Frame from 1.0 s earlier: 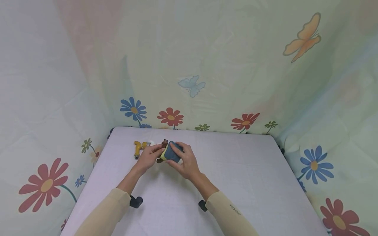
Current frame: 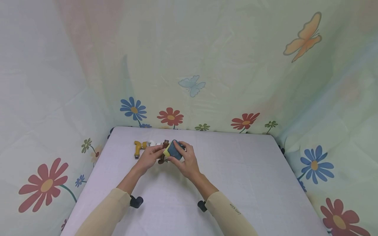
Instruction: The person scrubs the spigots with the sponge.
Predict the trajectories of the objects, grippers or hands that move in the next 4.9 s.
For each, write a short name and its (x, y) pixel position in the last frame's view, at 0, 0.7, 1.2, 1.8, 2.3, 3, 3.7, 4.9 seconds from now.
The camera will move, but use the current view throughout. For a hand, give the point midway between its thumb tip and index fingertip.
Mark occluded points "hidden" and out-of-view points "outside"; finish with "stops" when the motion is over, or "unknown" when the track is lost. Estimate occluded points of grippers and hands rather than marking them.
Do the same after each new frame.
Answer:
brown spigot: (164, 151) (164, 155) (160, 161) (158, 172) (156, 174) (153, 174) stops
left hand: (175, 149) (175, 151) (170, 156) (167, 166) (165, 169) (160, 171) (165, 152) (170, 149)
right hand: (179, 149) (182, 148) (184, 148) (185, 148) (186, 149) (186, 153) stops

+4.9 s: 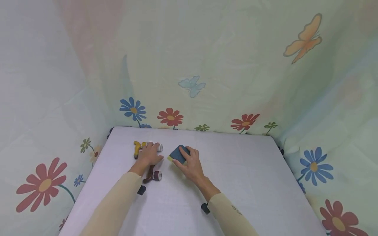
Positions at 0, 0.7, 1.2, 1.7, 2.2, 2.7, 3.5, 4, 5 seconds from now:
white spigot: (158, 147) (161, 153) (161, 151) (167, 147) (168, 149) (169, 151) (167, 155) (168, 156) (168, 149)
left hand: (170, 150) (170, 152) (170, 150) (176, 146) (178, 146) (181, 148) (178, 150) (178, 151) (178, 147)

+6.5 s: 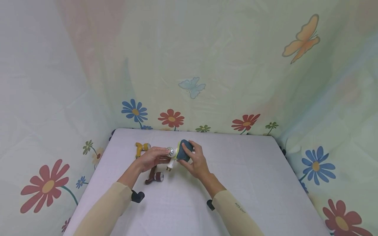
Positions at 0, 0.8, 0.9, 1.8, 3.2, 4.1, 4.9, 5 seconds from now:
blue and yellow sponge: (184, 151) (181, 151) (179, 151) (177, 154) (182, 153) (175, 152) stops
white spigot: (172, 157) (169, 149) (169, 147) (170, 145) (168, 149) (165, 146) (167, 150) (167, 151)
left hand: (180, 153) (177, 145) (176, 144) (178, 145) (175, 145) (175, 144) (178, 150) (177, 151)
right hand: (188, 153) (187, 153) (186, 154) (183, 153) (189, 150) (181, 154) stops

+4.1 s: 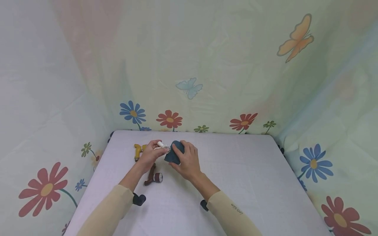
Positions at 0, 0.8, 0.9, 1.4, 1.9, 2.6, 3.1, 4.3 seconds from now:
white spigot: (164, 147) (165, 151) (165, 152) (164, 155) (165, 155) (165, 153) (163, 150) (161, 146)
left hand: (173, 144) (176, 151) (176, 152) (176, 154) (175, 155) (174, 151) (171, 146) (171, 143)

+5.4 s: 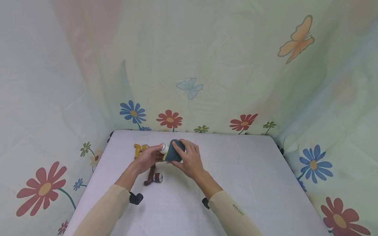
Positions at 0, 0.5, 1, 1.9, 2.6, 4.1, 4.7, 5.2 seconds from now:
blue and yellow sponge: (173, 151) (173, 152) (175, 153) (179, 151) (180, 148) (174, 151) (178, 149) hidden
left hand: (174, 147) (173, 147) (174, 149) (174, 149) (173, 148) (170, 142) (169, 144) (166, 143)
right hand: (179, 153) (180, 156) (181, 158) (184, 155) (187, 151) (180, 152) (183, 149) unknown

